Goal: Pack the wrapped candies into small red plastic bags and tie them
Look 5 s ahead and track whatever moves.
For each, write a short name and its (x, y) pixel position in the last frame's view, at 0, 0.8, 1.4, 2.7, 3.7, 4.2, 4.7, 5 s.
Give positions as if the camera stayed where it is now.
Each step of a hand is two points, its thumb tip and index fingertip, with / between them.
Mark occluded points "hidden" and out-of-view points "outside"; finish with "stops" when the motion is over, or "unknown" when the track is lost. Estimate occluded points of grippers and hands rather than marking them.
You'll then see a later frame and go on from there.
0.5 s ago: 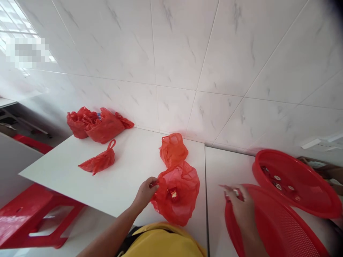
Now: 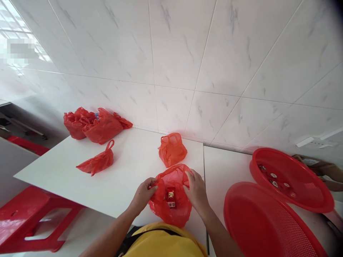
red plastic bag: (171, 196) (186, 183) (173, 204) (177, 205) (173, 201) (129, 179) (115, 152) (115, 152)
left hand: (159, 187)/(159, 184) (140, 162)/(145, 152) (176, 176)/(182, 164) (176, 191)/(174, 190) (162, 204)/(164, 176) (114, 175)/(121, 170) (157, 158)/(157, 151) (167, 163)/(165, 155)
right hand: (187, 186)/(185, 173) (229, 170)/(225, 176) (174, 181)/(179, 198) (187, 185)/(182, 179) (184, 191)/(182, 191) (187, 195)/(189, 200) unknown

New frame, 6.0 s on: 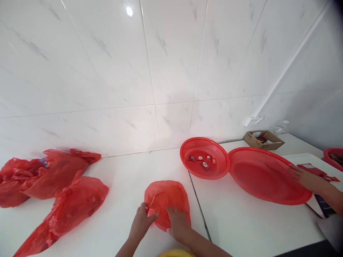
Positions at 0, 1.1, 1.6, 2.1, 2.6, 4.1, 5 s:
red plastic bag: (167, 203) (167, 211) (171, 213) (171, 215) (171, 201) (166, 203) (169, 203)
handful of wrapped candies: (206, 162) (206, 162) (206, 162) (206, 162) (206, 162) (225, 203) (223, 190)
left hand: (154, 212)/(149, 206) (144, 199)/(147, 197) (149, 200)/(152, 197) (149, 202)/(151, 198) (149, 199)/(151, 194) (144, 194)/(148, 187) (147, 199)/(151, 192)
right hand: (170, 228)/(165, 211) (173, 234)/(171, 231) (180, 228)/(176, 221) (184, 223)/(180, 219) (217, 192)/(216, 188) (222, 214)/(219, 190) (215, 191)/(218, 186)

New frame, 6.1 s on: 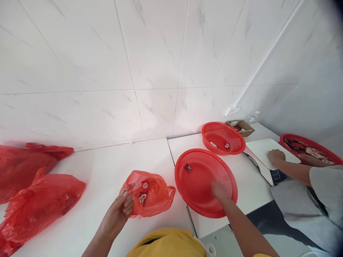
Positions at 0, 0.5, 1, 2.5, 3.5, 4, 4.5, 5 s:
red plastic bag: (148, 194) (149, 193) (149, 192) (143, 189) (147, 209) (146, 203) (144, 196) (147, 199)
handful of wrapped candies: (144, 193) (143, 193) (143, 192) (137, 193) (140, 212) (139, 206) (138, 200) hidden
left hand: (128, 191)/(133, 185) (128, 191)/(132, 185) (127, 190)/(131, 184) (116, 185)/(116, 175) (117, 244)/(127, 216) unknown
right hand: (208, 183)/(211, 184) (194, 171)/(196, 170) (188, 171)/(188, 171) (173, 177)/(179, 182) (175, 205)/(170, 177) unknown

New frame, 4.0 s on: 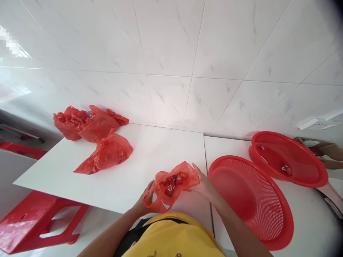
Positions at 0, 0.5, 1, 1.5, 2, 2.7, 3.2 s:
red plastic bag: (177, 184) (178, 178) (179, 182) (178, 193) (181, 193) stops

